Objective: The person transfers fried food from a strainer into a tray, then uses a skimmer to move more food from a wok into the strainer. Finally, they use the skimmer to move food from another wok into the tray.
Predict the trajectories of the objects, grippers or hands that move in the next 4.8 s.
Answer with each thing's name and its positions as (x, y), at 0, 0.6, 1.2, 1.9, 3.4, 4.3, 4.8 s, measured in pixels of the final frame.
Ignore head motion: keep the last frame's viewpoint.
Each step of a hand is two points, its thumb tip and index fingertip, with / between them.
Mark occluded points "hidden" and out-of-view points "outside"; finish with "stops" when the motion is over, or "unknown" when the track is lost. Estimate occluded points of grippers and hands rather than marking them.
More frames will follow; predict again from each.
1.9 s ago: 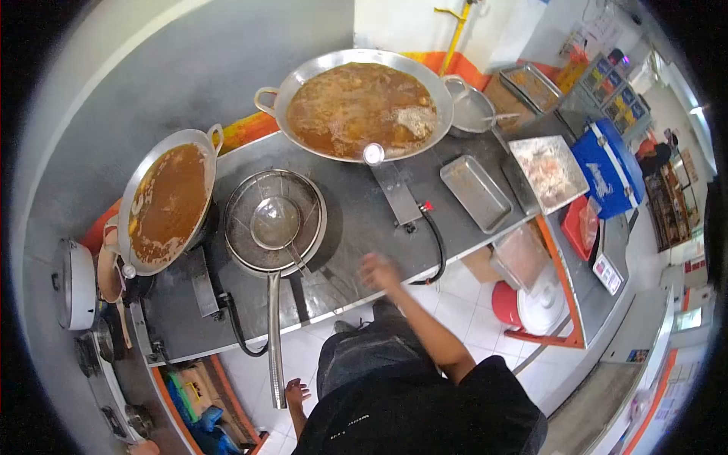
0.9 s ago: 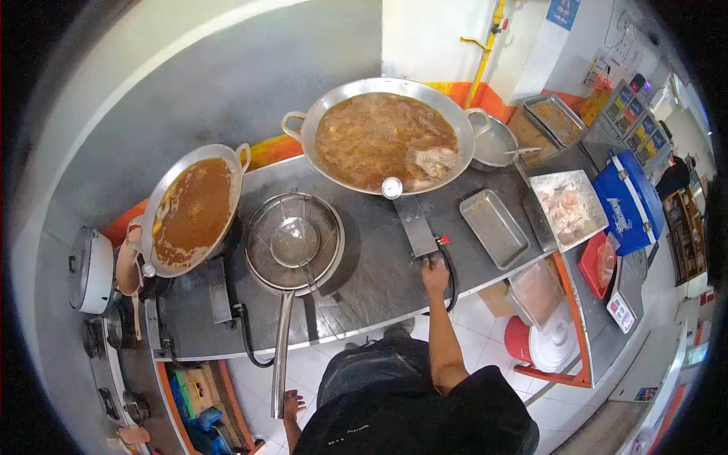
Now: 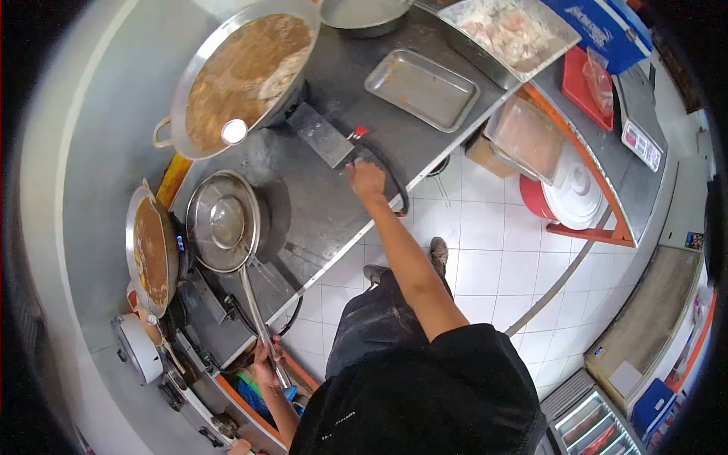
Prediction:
large long-handled mesh strainer: (221, 222) (220, 225) (191, 234) (131, 177) (248, 66) (224, 59) (166, 145)
small mesh skimmer: (226, 222) (226, 222) (208, 228) (148, 123) (244, 41) outside (237, 5)
batch of small golden fried pieces: hidden hidden hidden hidden (209, 57) (161, 72) (103, 192)
left hand: (261, 342)/(267, 331) (285, 320)/(282, 316) (258, 363)/(239, 354) (156, 337)/(162, 326) (236, 98)/(245, 96) (212, 122)/(220, 123) (185, 314)/(184, 296)
right hand: (349, 166)/(359, 169) (286, 241)/(301, 254) (300, 242)/(284, 234) (214, 223)/(209, 206) (308, 23)/(308, 19) outside (323, 39)/(316, 37)

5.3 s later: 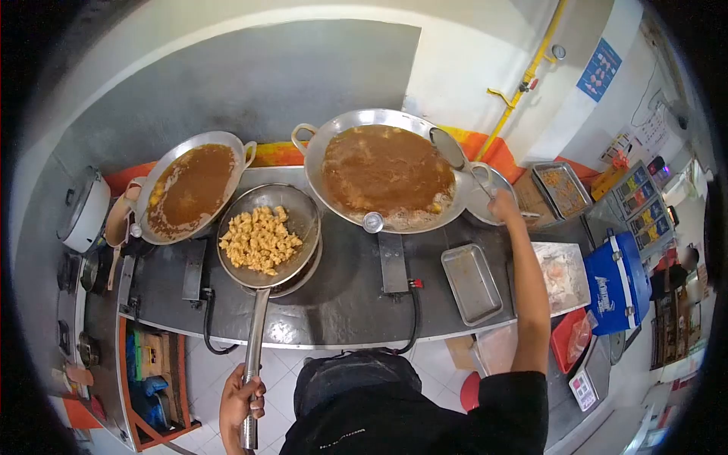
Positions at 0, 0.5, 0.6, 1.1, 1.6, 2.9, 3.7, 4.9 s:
large long-handled mesh strainer: (268, 235) (277, 246) (277, 247) (276, 243) (274, 243) (271, 245) (260, 250) (270, 244)
small mesh skimmer: (448, 149) (420, 199) (407, 201) (359, 193) (341, 170) (394, 132) (277, 203) (353, 145)
batch of small golden fried pieces: (260, 239) (271, 249) (272, 249) (268, 247) (268, 246) (265, 249) (253, 253) (262, 247)
left hand: (260, 379)/(257, 372) (272, 360)/(272, 358) (272, 358)/(274, 356) (293, 362)/(291, 361) (291, 359)/(289, 357) (284, 357)/(289, 351) (272, 360)/(271, 361) (276, 360)/(277, 355)
right hand: (491, 201)/(494, 197) (489, 236)/(483, 241) (477, 239)/(471, 246) (421, 224)/(418, 230) (390, 201)/(382, 202) (411, 182)/(405, 184) (354, 295)/(349, 276) (378, 194)/(374, 198)

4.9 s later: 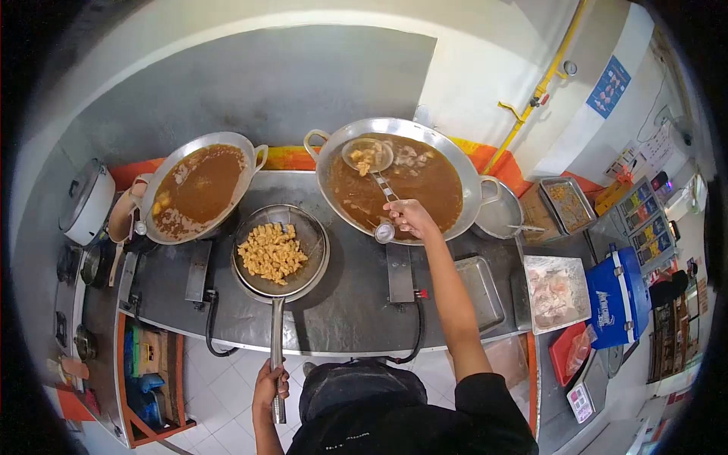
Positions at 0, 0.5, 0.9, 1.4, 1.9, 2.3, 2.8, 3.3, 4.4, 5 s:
small mesh skimmer: (367, 155) (316, 183) (283, 229) (400, 149) (412, 185) (388, 183) (409, 153) (397, 143) (444, 144) (409, 191)
right hand: (391, 205)/(386, 208) (379, 264)/(373, 265) (353, 309)/(350, 299) (450, 242)/(447, 233) (453, 238)/(450, 243) (417, 209)/(412, 211) (417, 197)/(416, 199) (428, 214)/(426, 217) (486, 199)/(486, 195) (459, 234)/(457, 240)

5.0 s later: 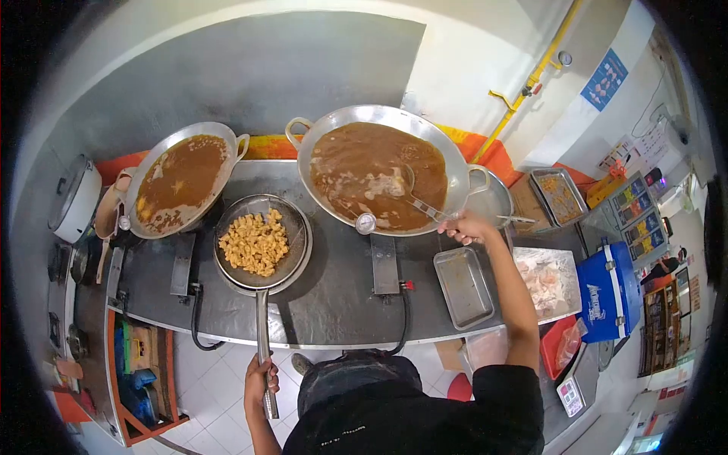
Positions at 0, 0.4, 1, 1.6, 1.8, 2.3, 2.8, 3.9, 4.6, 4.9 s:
large long-handled mesh strainer: (262, 241) (261, 242) (254, 246) (235, 251) (233, 251) (237, 254) (235, 248) (233, 255) (238, 258) (242, 260)
small mesh skimmer: (392, 180) (389, 177) (378, 169) (257, 233) (266, 208) (243, 203) (263, 207) (251, 214) (249, 212) (261, 199)
batch of small golden fried pieces: (254, 243) (253, 243) (246, 247) (228, 253) (227, 254) (230, 256) (234, 254) (234, 257) (240, 255) (243, 254)
left hand: (269, 361)/(271, 356) (269, 359)/(271, 355) (262, 360)/(263, 356) (250, 361)/(251, 358) (244, 359)/(247, 356) (248, 336)/(247, 333) (249, 349)/(247, 343) (249, 342)/(247, 339) (249, 343)/(248, 339) (248, 353)/(248, 350)
right hand: (444, 225)/(443, 231) (436, 248)/(432, 254) (416, 249)/(412, 255) (312, 308)/(313, 304) (319, 295)/(319, 291) (317, 281)/(315, 272) (334, 284)/(330, 274) (334, 278)/(328, 265) (336, 281)/(332, 271) (340, 283)/(334, 276)

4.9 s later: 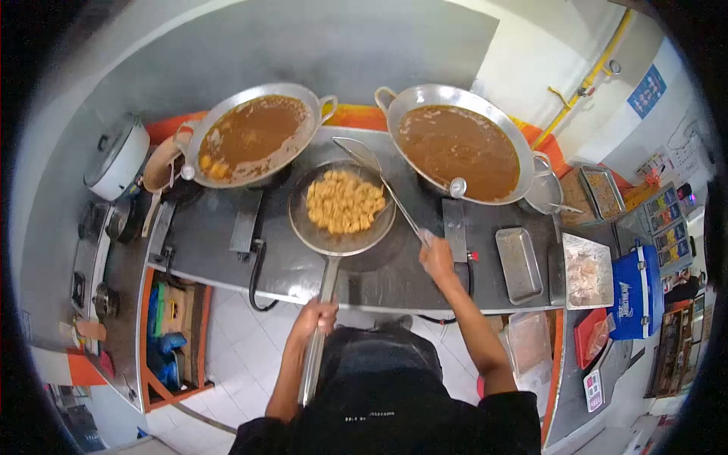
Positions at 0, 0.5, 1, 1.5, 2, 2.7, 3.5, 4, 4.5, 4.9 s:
large long-handled mesh strainer: (342, 208) (342, 204) (339, 194) (361, 200) (577, 220) (571, 269) (553, 264) (569, 261) (579, 243) (577, 246)
small mesh skimmer: (357, 155) (364, 156) (354, 164) (372, 148) (582, 136) (584, 238) (550, 251) (552, 251) (558, 250) (584, 246)
batch of small golden fried pieces: (344, 202) (341, 207) (337, 202) (337, 196) (461, 162) (523, 254) (515, 259) (517, 266) stops
left hand: (336, 305)/(336, 302) (340, 299)/(339, 296) (341, 281)/(335, 287) (358, 278)/(357, 283) (543, 304)/(543, 299) (555, 336)/(551, 333) (545, 327)/(542, 322) (558, 327)/(554, 319) (552, 319)/(551, 309) (549, 317)/(547, 302)
right hand: (428, 242)/(423, 235) (433, 241)/(429, 232) (421, 254)/(417, 241) (436, 245)/(430, 237) (574, 239)/(566, 235) (574, 317)/(570, 313) (552, 316)/(550, 312) (552, 317)/(552, 314) (555, 321)/(556, 315) (563, 317)/(559, 312)

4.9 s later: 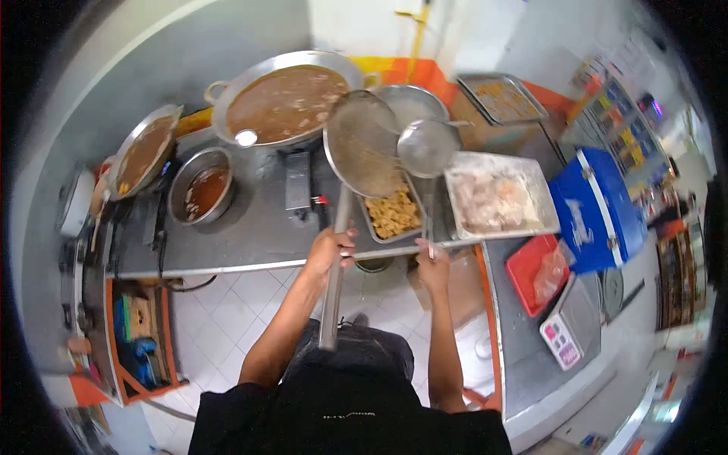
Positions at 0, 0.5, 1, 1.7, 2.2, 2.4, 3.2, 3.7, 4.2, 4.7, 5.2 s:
large long-handled mesh strainer: (366, 143) (168, 115) (83, 148) (100, 161) (106, 162) (113, 157) (104, 157) (137, 177) (168, 188) (169, 185) (167, 181)
small mesh skimmer: (428, 148) (287, 38) (141, 130) (139, 139) (141, 132) (149, 130) (156, 125) (175, 134) (186, 147) (191, 144) (191, 149)
batch of orange fried nuggets: (120, 188) (120, 188) (120, 188) (120, 188) (131, 174) (138, 160) (137, 147) (174, 170) (200, 185) (201, 183) (194, 185)
left hand: (348, 240)/(348, 223) (166, 237)/(189, 203) (90, 192)/(90, 189) (95, 199)/(95, 201) (106, 196)/(106, 194) (111, 198)/(116, 192) (110, 221)/(115, 205) (148, 262)/(153, 241) (180, 264)/(185, 247) (179, 255)/(184, 240) (166, 258)/(172, 242)
right hand: (423, 245)/(420, 241) (336, 182)/(332, 183) (165, 199)/(168, 201) (153, 199)/(157, 202) (153, 191)/(157, 194) (159, 191)/(164, 194) (165, 204)/(170, 206) (195, 215)/(202, 217) (219, 209)/(225, 211) (217, 211)/(222, 213) (219, 195)/(224, 198)

